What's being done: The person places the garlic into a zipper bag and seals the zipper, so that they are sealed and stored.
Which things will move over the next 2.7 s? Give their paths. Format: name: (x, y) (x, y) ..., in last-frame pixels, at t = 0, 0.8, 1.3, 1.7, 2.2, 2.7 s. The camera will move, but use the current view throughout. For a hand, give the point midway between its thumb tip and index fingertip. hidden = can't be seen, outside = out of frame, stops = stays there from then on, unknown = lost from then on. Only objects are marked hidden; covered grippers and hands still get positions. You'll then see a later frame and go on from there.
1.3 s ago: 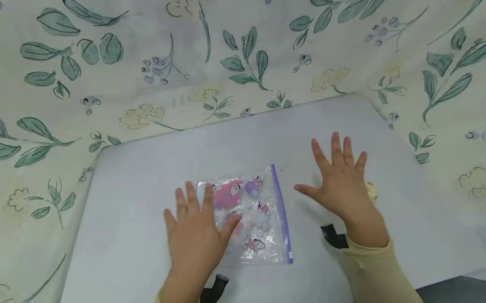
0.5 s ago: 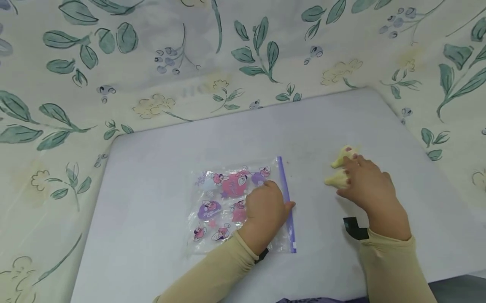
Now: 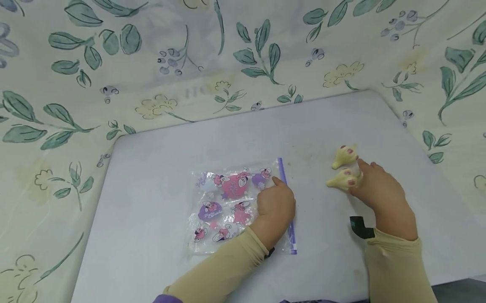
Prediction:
clear printed zipper bag with purple seal: (240, 209) (237, 208) (230, 205) (223, 202) (217, 205) (220, 204)
pale yellow garlic bulb with purple spots: hidden (355, 183) (357, 186) (363, 186) (294, 197) (269, 197)
left hand: (269, 187) (260, 183) (252, 180) (237, 175) stops
right hand: (341, 175) (341, 176) (344, 177) (343, 178) (274, 194) (251, 195)

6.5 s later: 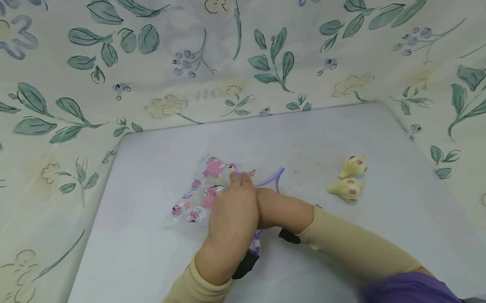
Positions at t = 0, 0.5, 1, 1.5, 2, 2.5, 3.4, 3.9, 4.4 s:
clear printed zipper bag with purple seal: (223, 202) (230, 198) (232, 196) (239, 190) stops
pale yellow garlic bulb with purple spots: (348, 189) (348, 189) (348, 189) (348, 189) (357, 187) (365, 188) (318, 187) (293, 189) (275, 193)
left hand: (232, 181) (230, 179) (226, 173) (225, 166) (228, 166) (228, 166) (229, 166) (232, 169) (237, 173)
right hand: (229, 211) (266, 200) (318, 168) (335, 172) (335, 173) (340, 181) (290, 185) (266, 188) (250, 193)

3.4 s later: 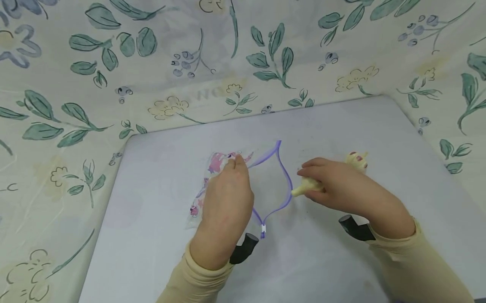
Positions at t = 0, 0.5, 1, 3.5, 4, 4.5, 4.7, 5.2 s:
clear printed zipper bag with purple seal: (238, 190) (238, 191) (238, 192) (236, 198) (239, 200) (240, 202) stops
pale yellow garlic bulb with purple spots: (310, 186) (283, 189) (267, 193) hidden hidden hidden hidden hidden
left hand: (227, 166) (230, 168) (235, 172) (252, 183) stops
right hand: (290, 184) (264, 187) (248, 192) unknown

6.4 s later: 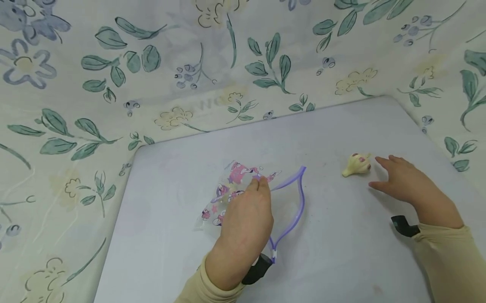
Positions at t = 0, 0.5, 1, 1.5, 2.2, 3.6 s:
pale yellow garlic bulb with purple spots: (358, 164) (358, 164) (358, 164) (345, 161) (316, 164) (278, 206)
right hand: (360, 173) (360, 177) (348, 170) (330, 160) (300, 164) (265, 207)

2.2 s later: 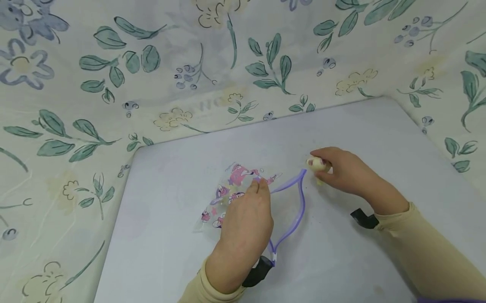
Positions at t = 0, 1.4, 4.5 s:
clear printed zipper bag with purple seal: (248, 208) (246, 207) (238, 205)
pale yellow garlic bulb with purple spots: (319, 166) (283, 208) hidden
right hand: (301, 165) (267, 209) unknown

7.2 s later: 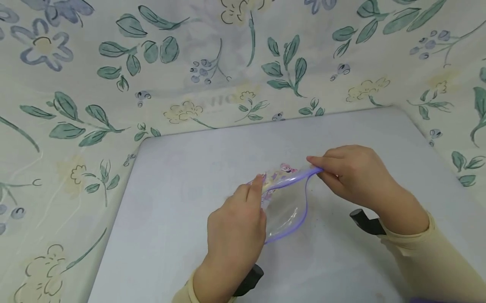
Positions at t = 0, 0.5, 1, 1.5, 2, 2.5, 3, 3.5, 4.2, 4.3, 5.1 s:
clear printed zipper bag with purple seal: (272, 202) (288, 196) (301, 199) (282, 219) (285, 223) (283, 221) (281, 220) (268, 214) (263, 208) (262, 207) (216, 198)
left hand: (246, 192) (243, 197) (230, 210) (214, 184) (215, 184) (214, 186) (213, 188) (194, 185) (182, 180) (178, 180) (128, 188)
right hand: (300, 163) (323, 168) (342, 163) (301, 143) (213, 186) (217, 189) (224, 189) (251, 177) (280, 164) (285, 164) (262, 143)

